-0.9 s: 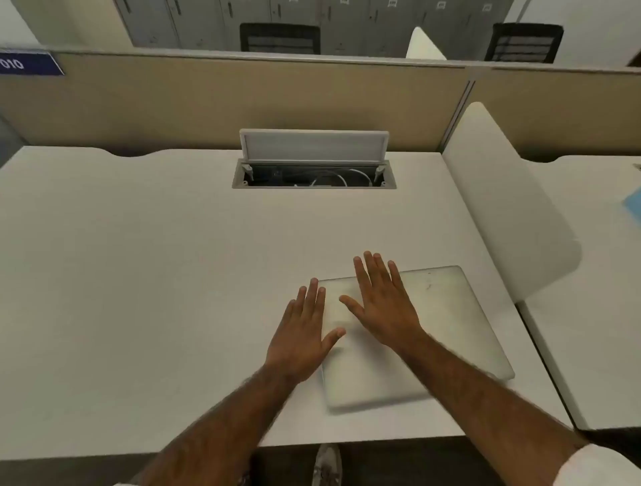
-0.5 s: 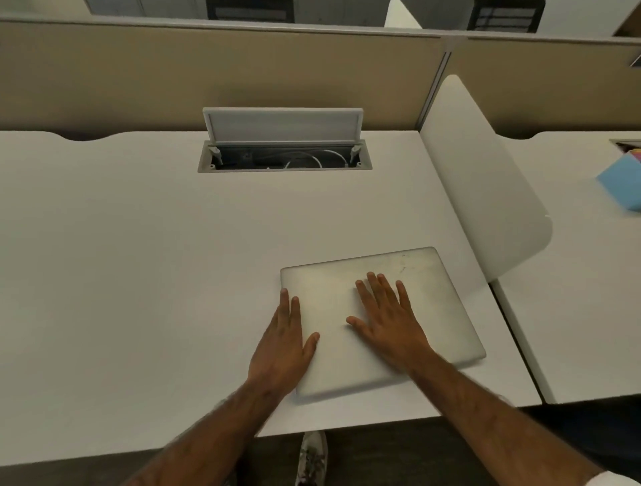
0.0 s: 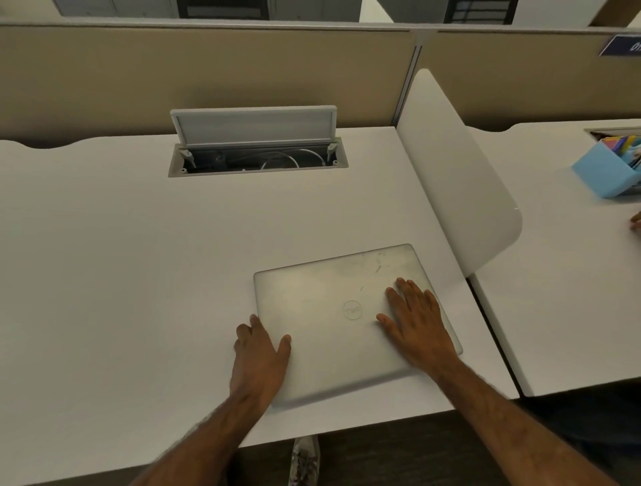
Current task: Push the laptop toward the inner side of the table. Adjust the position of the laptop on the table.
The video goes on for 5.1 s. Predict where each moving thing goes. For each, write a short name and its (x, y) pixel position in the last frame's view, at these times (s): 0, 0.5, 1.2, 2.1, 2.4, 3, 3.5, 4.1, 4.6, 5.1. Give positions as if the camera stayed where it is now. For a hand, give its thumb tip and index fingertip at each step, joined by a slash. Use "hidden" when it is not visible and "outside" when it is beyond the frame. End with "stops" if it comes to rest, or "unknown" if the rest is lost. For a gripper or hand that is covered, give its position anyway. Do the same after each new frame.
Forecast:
closed silver Dell laptop: (353, 314) (352, 313) (353, 313) (310, 298) (287, 290) (241, 275) (222, 269) (217, 265) stops
left hand: (288, 335)/(256, 318) (287, 336)/(260, 324) (278, 333)/(263, 326) (234, 304)/(222, 297) (211, 293)/(201, 288) (166, 278)/(156, 274) (148, 273)/(138, 270) (142, 271)/(133, 268) stops
right hand: (381, 316)/(391, 286) (415, 294)/(434, 302) (406, 292)/(430, 303) (366, 285)/(394, 303) (345, 278)/(369, 295) (297, 266)/(321, 280) (279, 261)/(303, 271) (272, 258)/(295, 271) stops

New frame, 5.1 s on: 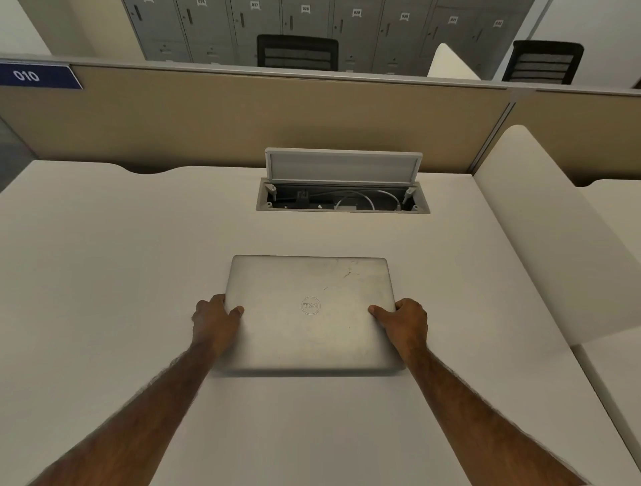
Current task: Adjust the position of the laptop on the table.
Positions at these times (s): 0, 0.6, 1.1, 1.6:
left hand: (239, 308)/(224, 301) (238, 310)/(223, 304) (239, 311)/(227, 310) (253, 322)/(227, 303)
right hand: (370, 308)/(392, 321) (370, 307)/(392, 322) (371, 307)/(392, 313) (362, 322)/(393, 300)

